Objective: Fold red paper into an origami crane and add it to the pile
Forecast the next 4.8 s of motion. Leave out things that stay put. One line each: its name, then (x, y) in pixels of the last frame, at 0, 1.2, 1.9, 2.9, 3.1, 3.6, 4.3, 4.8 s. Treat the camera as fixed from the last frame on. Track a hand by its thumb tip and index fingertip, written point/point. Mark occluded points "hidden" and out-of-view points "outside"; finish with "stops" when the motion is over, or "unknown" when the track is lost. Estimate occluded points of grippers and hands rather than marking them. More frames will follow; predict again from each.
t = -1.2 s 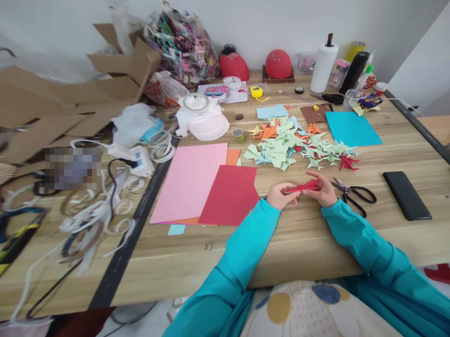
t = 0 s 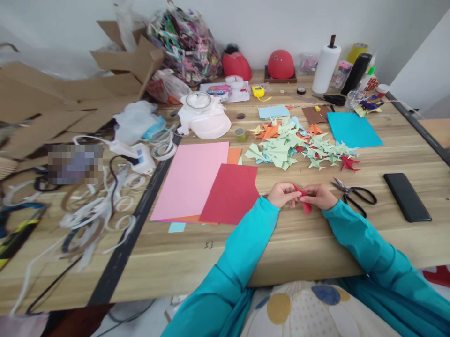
left hand: (304, 194)/(299, 197) (304, 189)/(299, 190) (308, 187)/(301, 191) (306, 184)/(300, 188) (306, 184)/(300, 189) (304, 182)/(299, 188) stops
right hand: (301, 201)/(299, 198) (298, 198)/(299, 196) (299, 200)/(298, 197) (299, 192)/(299, 195) (299, 193)/(299, 196) (300, 191)/(300, 196) stops

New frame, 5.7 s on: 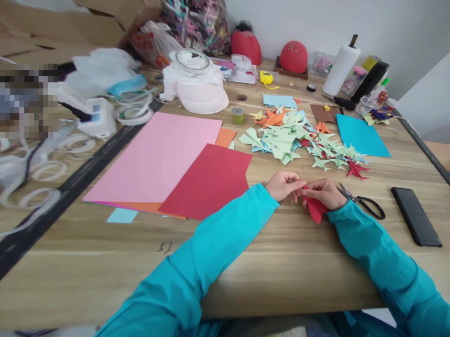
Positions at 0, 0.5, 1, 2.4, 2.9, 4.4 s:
left hand: (310, 183)/(303, 188) (306, 179)/(303, 189) (306, 179)/(302, 186) (310, 181)/(303, 187) (307, 181)/(301, 186) (303, 172)/(300, 186)

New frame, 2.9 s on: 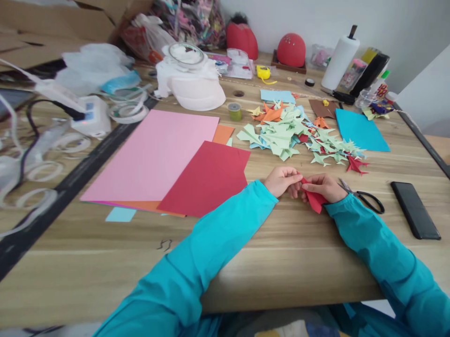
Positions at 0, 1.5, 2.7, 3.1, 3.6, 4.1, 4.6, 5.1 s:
partly folded red origami paper: (314, 197) (311, 197) (308, 174) stops
left hand: (306, 176)/(299, 182) (302, 167)/(299, 182) (300, 165)/(294, 172) (303, 168)/(297, 175) (305, 178)/(304, 167) (304, 179)/(304, 175) (306, 181)/(306, 178) (307, 179)/(304, 173)
right hand: (304, 187)/(302, 191) (302, 190)/(302, 194) (320, 167)/(303, 169) (306, 182)/(310, 162) (310, 177)/(310, 175) (309, 178)/(310, 168) (307, 180)/(307, 180) (312, 178)/(307, 176)

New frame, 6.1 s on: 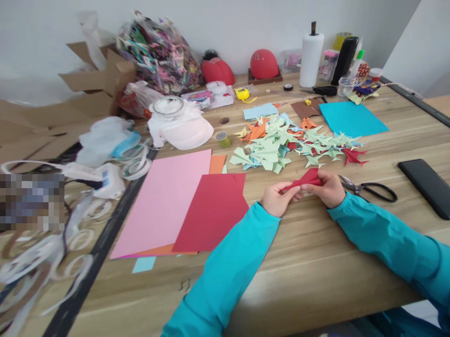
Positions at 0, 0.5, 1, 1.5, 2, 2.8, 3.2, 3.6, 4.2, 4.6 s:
left hand: (303, 188)/(302, 187) (303, 189)/(304, 192) (305, 191)/(302, 193) (309, 195)/(301, 199) (307, 192)/(301, 199) (307, 191)/(302, 198) (307, 192)/(302, 195) (307, 191)/(301, 195) stops
right hand: (303, 188)/(303, 182) (302, 191)/(301, 186) (302, 192)/(302, 190) (302, 194)/(300, 194) (303, 189)/(301, 189) (308, 176)/(306, 192) (301, 194)/(302, 194) (308, 176)/(305, 193) (310, 174)/(306, 189) (302, 189)/(302, 192)

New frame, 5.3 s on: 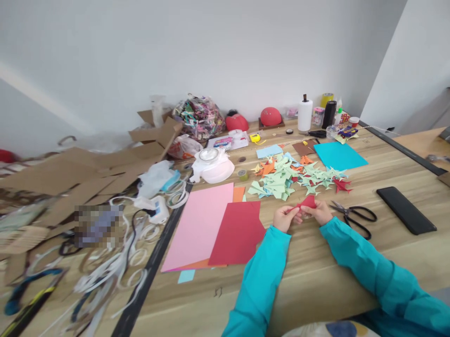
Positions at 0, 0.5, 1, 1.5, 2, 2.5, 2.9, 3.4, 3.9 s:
partly folded red origami paper: (307, 203) (304, 202) (294, 208) (293, 213) (288, 209) stops
left hand: (298, 208)/(297, 211) (289, 203)/(291, 209) (302, 212)/(292, 201) (294, 213)/(292, 208) (293, 210)/(290, 206) stops
right hand: (302, 207)/(303, 210) (309, 200)/(306, 209) (298, 217)/(295, 216) (298, 213)/(299, 208) (296, 208)/(292, 206) (295, 209)/(295, 210) (296, 208)/(295, 207) stops

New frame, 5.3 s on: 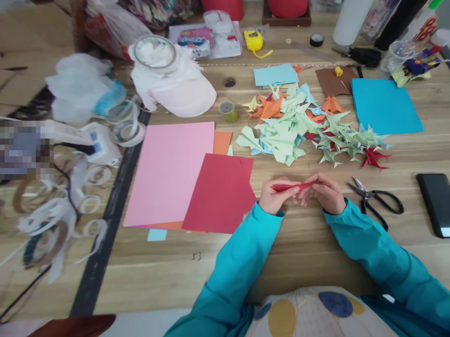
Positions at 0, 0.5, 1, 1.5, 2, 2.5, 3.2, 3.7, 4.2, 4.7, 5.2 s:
left hand: (302, 189)/(302, 184) (302, 190)/(302, 184) (304, 188)/(303, 182) (303, 190)/(304, 186) (305, 196)/(305, 191) (288, 184)/(292, 171) (303, 196)/(303, 188) (300, 194)/(301, 189) (302, 196)/(301, 190) (301, 195)/(300, 192) (302, 194)/(299, 185)
right hand: (313, 185)/(307, 184) (313, 183)/(306, 182) (308, 189)/(310, 186) (308, 190)/(308, 187) (309, 195)/(306, 193) (311, 191)/(307, 189) (307, 197)/(297, 196) (301, 196)/(296, 189) (301, 195)/(296, 189) (301, 195)/(297, 190) (305, 191)/(302, 187)

